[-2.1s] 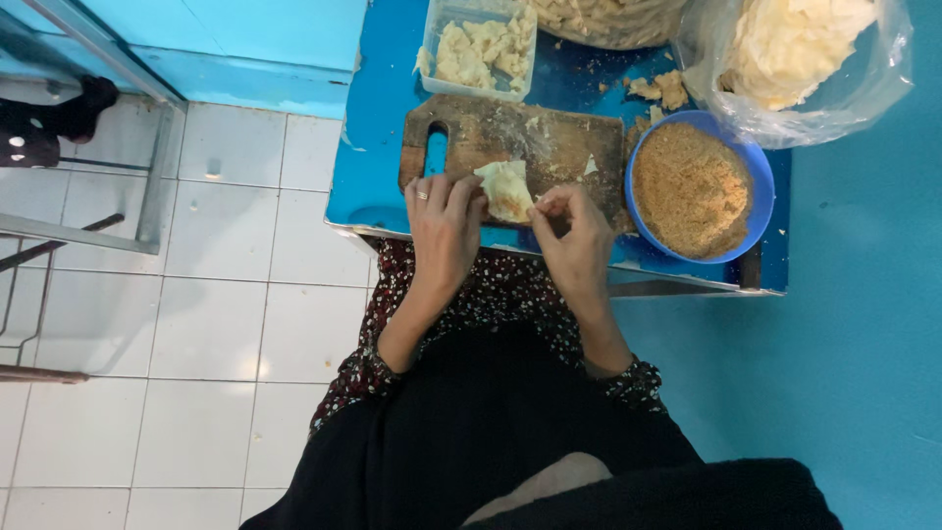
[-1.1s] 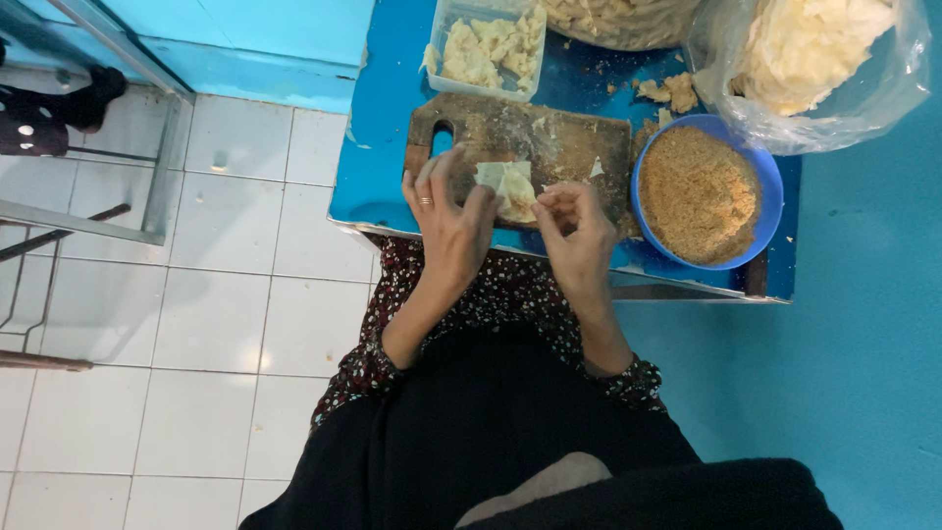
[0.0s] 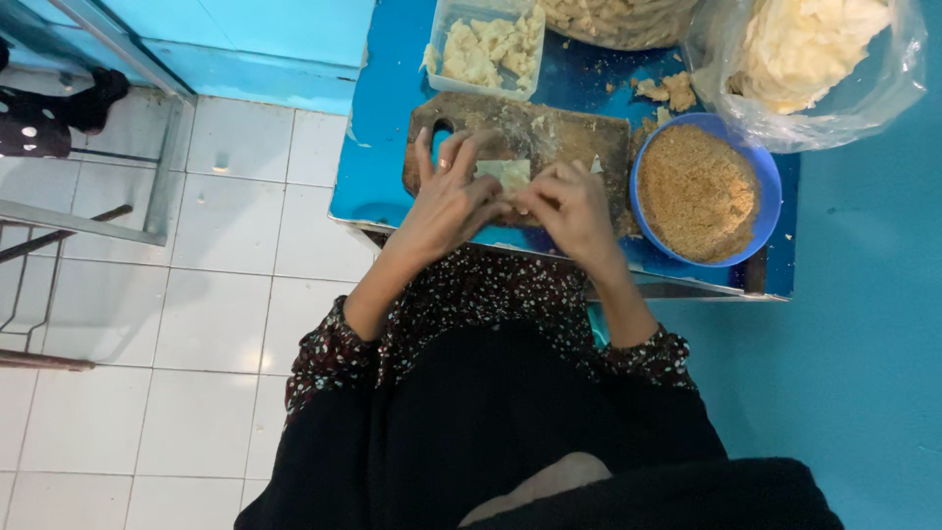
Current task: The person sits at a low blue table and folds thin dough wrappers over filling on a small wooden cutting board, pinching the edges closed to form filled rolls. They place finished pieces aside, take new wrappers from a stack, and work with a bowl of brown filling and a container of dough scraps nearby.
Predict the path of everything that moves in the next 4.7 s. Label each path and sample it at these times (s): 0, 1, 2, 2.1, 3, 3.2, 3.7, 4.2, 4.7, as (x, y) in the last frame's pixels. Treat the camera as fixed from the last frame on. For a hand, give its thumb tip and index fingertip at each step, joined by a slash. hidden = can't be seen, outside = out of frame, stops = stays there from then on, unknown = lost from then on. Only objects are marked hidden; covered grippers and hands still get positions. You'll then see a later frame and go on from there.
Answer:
pale dough wrapper with filling: (506, 185) (512, 185) (515, 180) (516, 180) (519, 165) (514, 166) (513, 188) (515, 195) (511, 203)
left hand: (503, 207)/(488, 196) (502, 187)/(492, 178) (509, 187)/(507, 183) (511, 184)/(507, 179) (500, 186)/(504, 168) (503, 188)/(497, 178) (500, 187)/(496, 179) (521, 212)/(520, 185) (505, 210)/(497, 196)
right hand: (516, 202)/(524, 195) (523, 187)/(533, 184) (517, 189)/(531, 174) (519, 192)/(532, 180) (525, 159)/(535, 151) (524, 178)/(533, 160) (529, 210)/(534, 204) (541, 191)/(527, 190) (528, 204)/(518, 192)

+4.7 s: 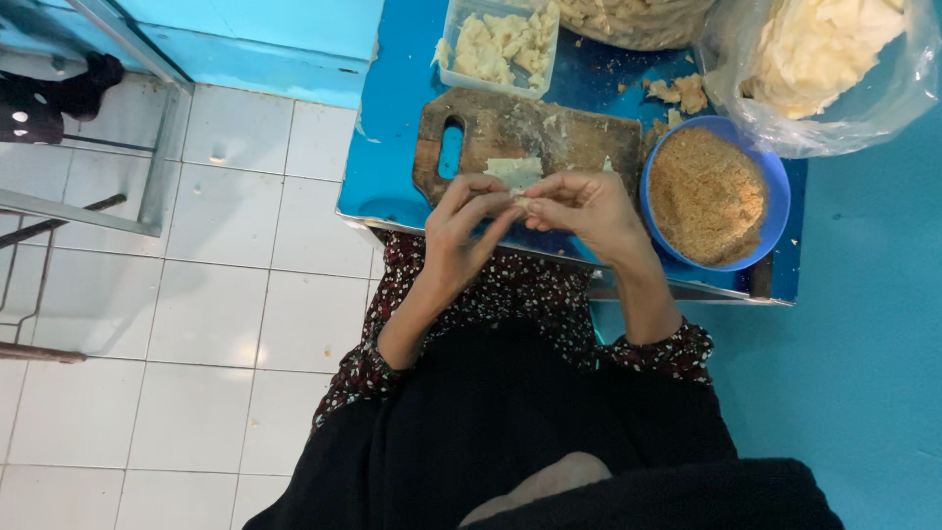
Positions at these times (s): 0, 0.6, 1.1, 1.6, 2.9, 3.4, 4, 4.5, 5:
pale dough wrapper with filling: (520, 202) (470, 171) (478, 176) (473, 191) hidden hidden hidden hidden hidden
thin pale dough wrapper piece: (514, 174) (514, 174) (514, 174) (514, 174) (514, 174) (514, 174) (528, 185) (565, 170) (529, 170)
left hand: (513, 209)/(506, 195) (461, 187)/(456, 169) (472, 188)/(457, 164) (463, 200)/(450, 173) (463, 62)/(462, 42) (481, 173)/(475, 164) (509, 156)/(513, 142) (537, 163)/(533, 152) (499, 187)/(500, 175)
right hand: (536, 203)/(525, 190) (538, 99)/(545, 83) (536, 108)/(530, 94) (600, 232)/(620, 198) (662, 222)/(690, 197) (652, 220)/(655, 173) (653, 201)/(663, 175) (634, 195)/(668, 168) (522, 196)/(528, 170)

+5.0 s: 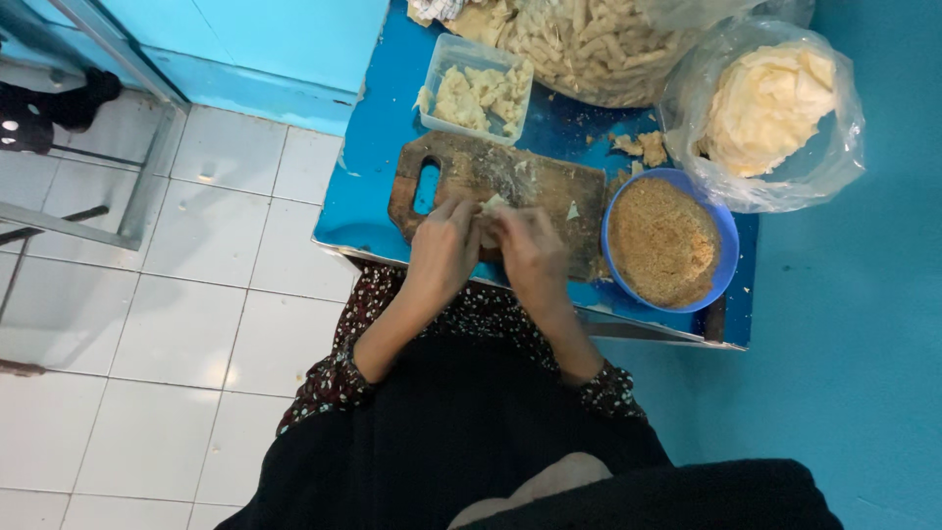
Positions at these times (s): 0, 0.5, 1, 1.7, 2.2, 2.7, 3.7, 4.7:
left hand: (474, 223)/(476, 211) (482, 227)/(483, 211) (486, 232)/(484, 223) (483, 248)/(486, 233) (486, 230)/(482, 223) (486, 228)/(485, 220) (488, 217)/(493, 200) (493, 218)/(488, 188)
right hand: (497, 232)/(502, 209) (519, 234)/(527, 227) (522, 236)/(526, 216) (509, 231)/(510, 218) (501, 231)/(506, 219) (503, 234)/(505, 222) (500, 225)/(513, 206) (495, 214)/(502, 197)

